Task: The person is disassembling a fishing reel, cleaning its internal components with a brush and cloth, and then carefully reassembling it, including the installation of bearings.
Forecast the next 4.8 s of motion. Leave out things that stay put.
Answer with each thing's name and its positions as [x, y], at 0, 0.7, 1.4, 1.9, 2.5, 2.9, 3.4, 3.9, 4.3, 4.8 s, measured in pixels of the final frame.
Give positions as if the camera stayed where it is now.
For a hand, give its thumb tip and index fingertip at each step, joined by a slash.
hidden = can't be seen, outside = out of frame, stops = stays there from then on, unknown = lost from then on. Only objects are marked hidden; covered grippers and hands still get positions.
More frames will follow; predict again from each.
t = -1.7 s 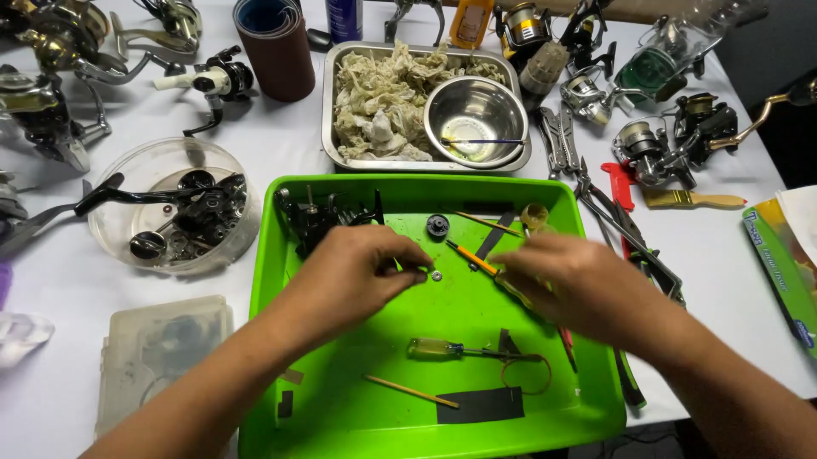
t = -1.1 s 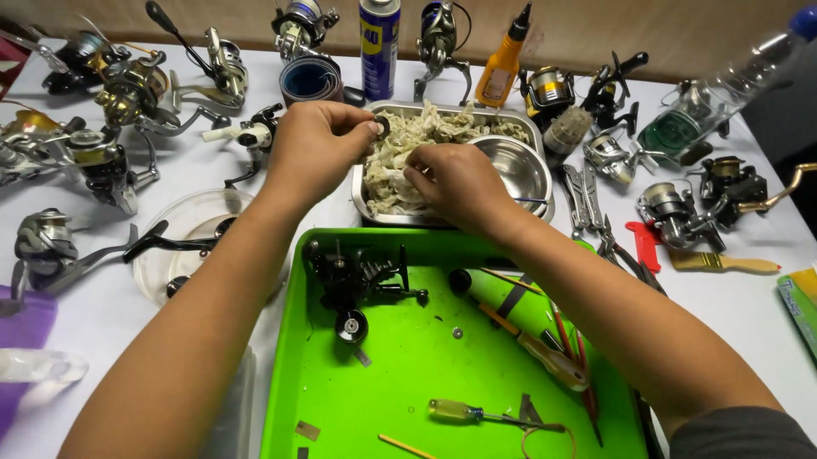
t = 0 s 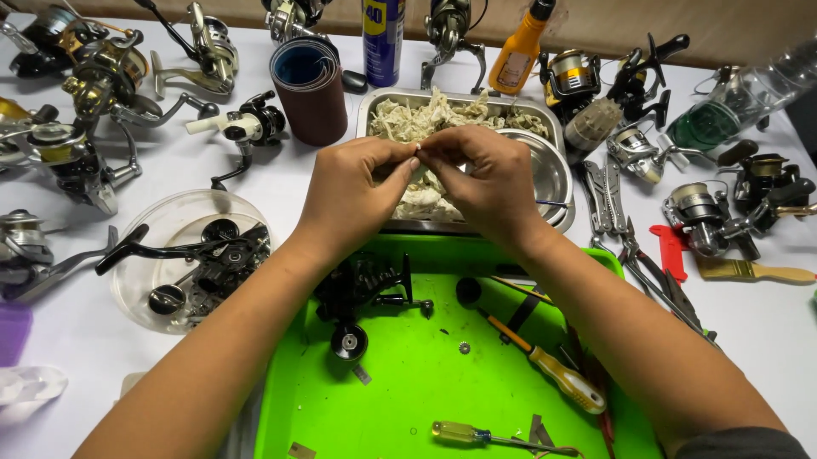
small round metal washer: [416, 149] [410, 147] [409, 148] [416, 143] [425, 143] [415, 137] [434, 152] [426, 158] [412, 153] [400, 138]
small scrap of white tissue: [419, 148] [430, 145] [414, 154] [418, 149] [425, 146] [422, 151] [435, 160] [430, 166] [420, 160] [417, 177]
left hand: [413, 161]/[423, 151] [401, 149]/[403, 138] [408, 153]/[407, 139] [413, 149]/[414, 136] [418, 151]/[421, 137] [411, 139]/[412, 122] [427, 159]/[437, 147] [417, 159]/[430, 148] [407, 153]/[414, 138] [396, 136]/[399, 124]
right hand: [423, 151]/[421, 144] [435, 149]/[430, 137] [425, 165]/[415, 161] [424, 155]/[420, 151] [428, 159]/[429, 152] [431, 160]/[428, 153] [431, 165]/[429, 164] [432, 171]/[424, 167] [430, 162]/[427, 154] [419, 179]/[419, 182]

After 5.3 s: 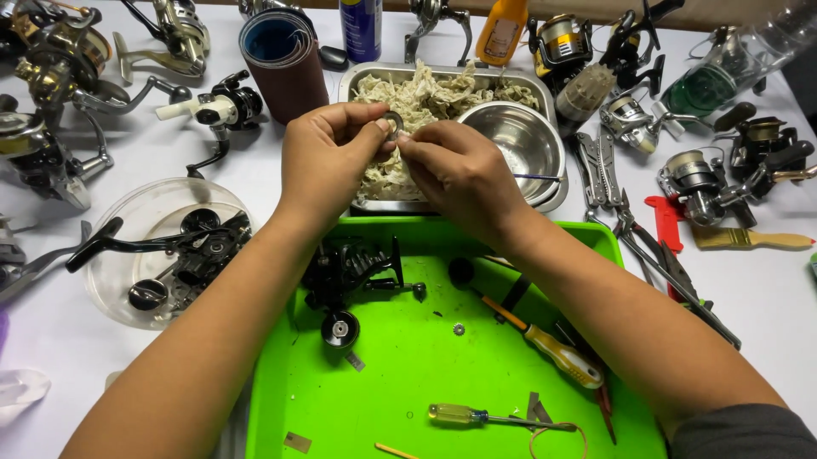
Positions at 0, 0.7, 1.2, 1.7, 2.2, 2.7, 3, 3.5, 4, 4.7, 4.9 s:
small round metal washer: [391, 125] [403, 130] [400, 126] [399, 121] [391, 116] [423, 120] [479, 165] [440, 316] [440, 316] [429, 308] [426, 299]
thin wooden stick: [398, 451] [398, 451] [398, 451] [398, 451] [398, 451] [398, 451] [398, 451] [398, 451] [397, 447] outside [409, 407]
small scrap of white tissue: [400, 136] [408, 132] [406, 131] [410, 124] hidden hidden hidden hidden hidden hidden hidden
left hand: [385, 122]/[390, 107] [392, 133]/[406, 110] [407, 144]/[399, 94] [405, 138]/[393, 87] [394, 135]/[390, 89] [429, 127]/[439, 87] [480, 166]/[485, 153] [443, 310]/[438, 309] [436, 323]/[438, 308] [428, 311]/[425, 299] [425, 304]/[420, 295]
right hand: [408, 148]/[400, 151] [417, 140]/[411, 120] [416, 142]/[411, 125] [419, 138]/[425, 113] [418, 136]/[416, 122] [435, 130]/[448, 141] [486, 166]/[491, 170] [503, 421]/[492, 401] [428, 458]/outside outside/[438, 457] [432, 437]/[428, 436]

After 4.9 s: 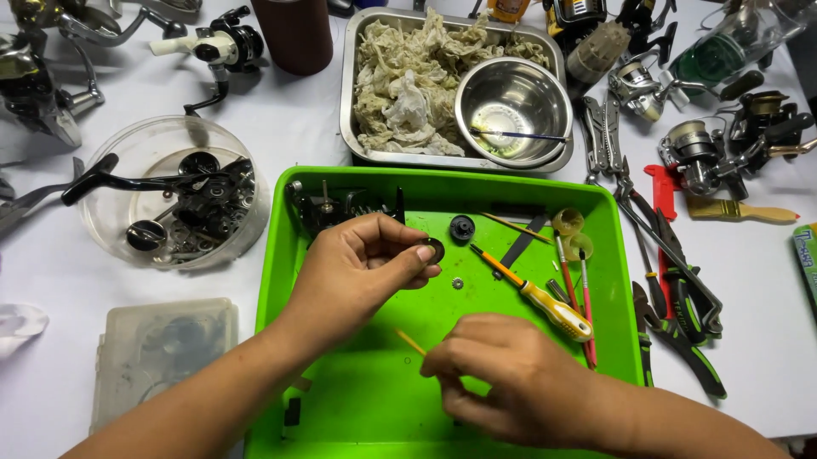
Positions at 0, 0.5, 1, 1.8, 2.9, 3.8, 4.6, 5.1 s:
small round metal washer: [431, 250] [427, 237] [428, 229] [431, 229] [436, 236] [443, 246] stops
thin wooden stick: [415, 346] [518, 239] [502, 209] [514, 206] [512, 214] [517, 203] [520, 211] [521, 217]
left hand: [430, 254]/[425, 246] [426, 239]/[421, 241] [415, 237]/[431, 224] [421, 241]/[434, 212] [424, 246]/[447, 220] [432, 262]/[453, 238] stops
right hand: [435, 375]/[431, 374] [489, 240]/[492, 218] [478, 228]/[475, 215] [484, 225]/[495, 210] [486, 231]/[494, 216] [483, 227]/[484, 213] [486, 229]/[473, 217] [480, 236]/[473, 221]

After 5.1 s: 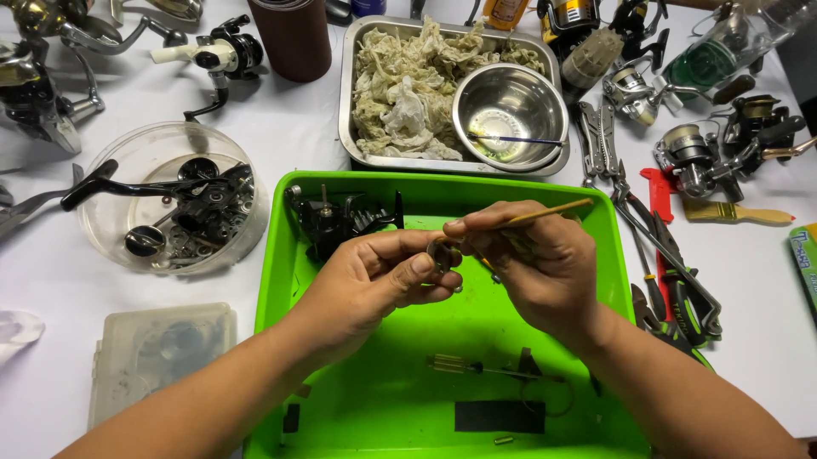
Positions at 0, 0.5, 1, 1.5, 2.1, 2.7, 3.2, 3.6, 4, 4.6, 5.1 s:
small round metal washer: [440, 255] [443, 257] [448, 263] [443, 253] [430, 234] [426, 236] [430, 238] [433, 241] [434, 243] [423, 228] [419, 224]
thin wooden stick: [518, 219] [518, 227] [515, 217] [536, 199] [528, 220] [513, 238] [517, 227] [519, 228] [519, 229] [517, 244] [523, 237]
left hand: [429, 265]/[451, 243] [432, 270]/[455, 243] [435, 281]/[455, 248] [436, 270]/[454, 235] [424, 250]/[440, 212] [424, 252]/[434, 215] [427, 255]/[437, 218] [429, 259]/[441, 222] [430, 261]/[444, 223] [420, 249]/[432, 207] [412, 242]/[425, 198]
right hand: [478, 240]/[471, 224] [467, 246]/[478, 233] [464, 245]/[470, 232] [500, 223]/[505, 194] [492, 242]/[506, 214] [465, 252]/[479, 240] [469, 247]/[479, 233] [467, 248]/[477, 239] [468, 255]/[475, 238] [461, 253]/[464, 240] [468, 238]/[465, 224]

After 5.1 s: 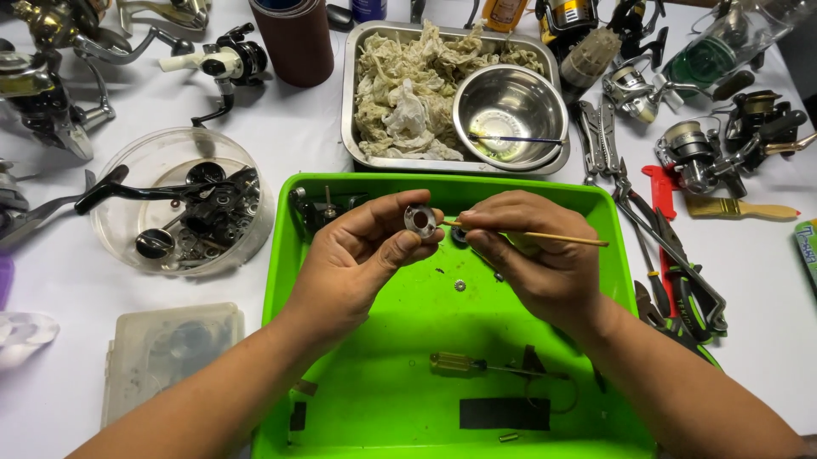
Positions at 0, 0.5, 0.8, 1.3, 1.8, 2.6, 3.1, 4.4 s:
small round metal washer: [420, 222] [424, 224] [425, 226] [425, 228] [425, 229] [410, 209] [397, 208] [416, 222]
thin wooden stick: [522, 233] [521, 231] [521, 231] [510, 252] [515, 236] [513, 230] [479, 233] [453, 226]
left hand: [413, 239]/[425, 197] [421, 243]/[430, 202] [423, 245]/[432, 203] [424, 246]/[432, 207] [422, 245]/[432, 207] [407, 229]/[414, 187] [394, 217]/[398, 193] [422, 235]/[421, 207]
right hand: [468, 235]/[465, 221] [468, 245]/[479, 231] [468, 244]/[478, 231] [455, 256]/[464, 243] [457, 246]/[458, 230] [498, 253]/[455, 202] [471, 232]/[462, 195] [459, 224]/[448, 229]

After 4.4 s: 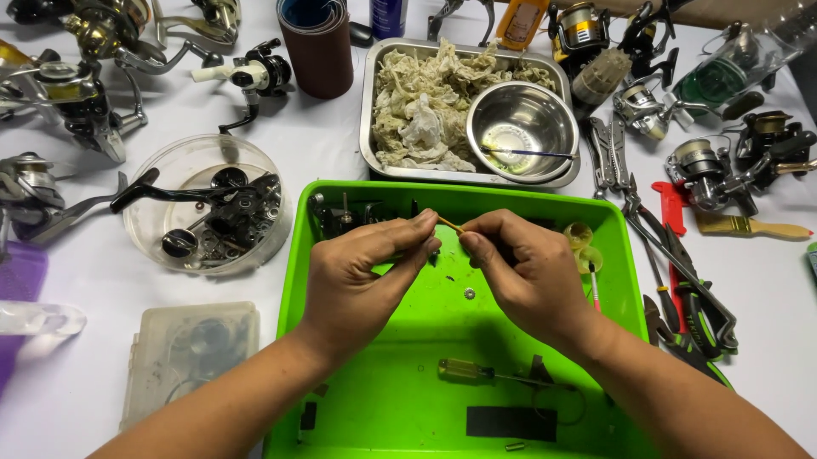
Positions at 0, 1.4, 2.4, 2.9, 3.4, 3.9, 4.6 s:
thin wooden stick: [465, 233] [454, 230] [452, 235] [453, 232] [497, 249] [450, 254] [448, 257]
right hand: [470, 232]/[460, 236] [468, 231]/[458, 231] [474, 229]/[459, 230] [471, 227]/[461, 228] [473, 248]/[453, 238] [470, 261]/[459, 251] [468, 261]/[455, 251]

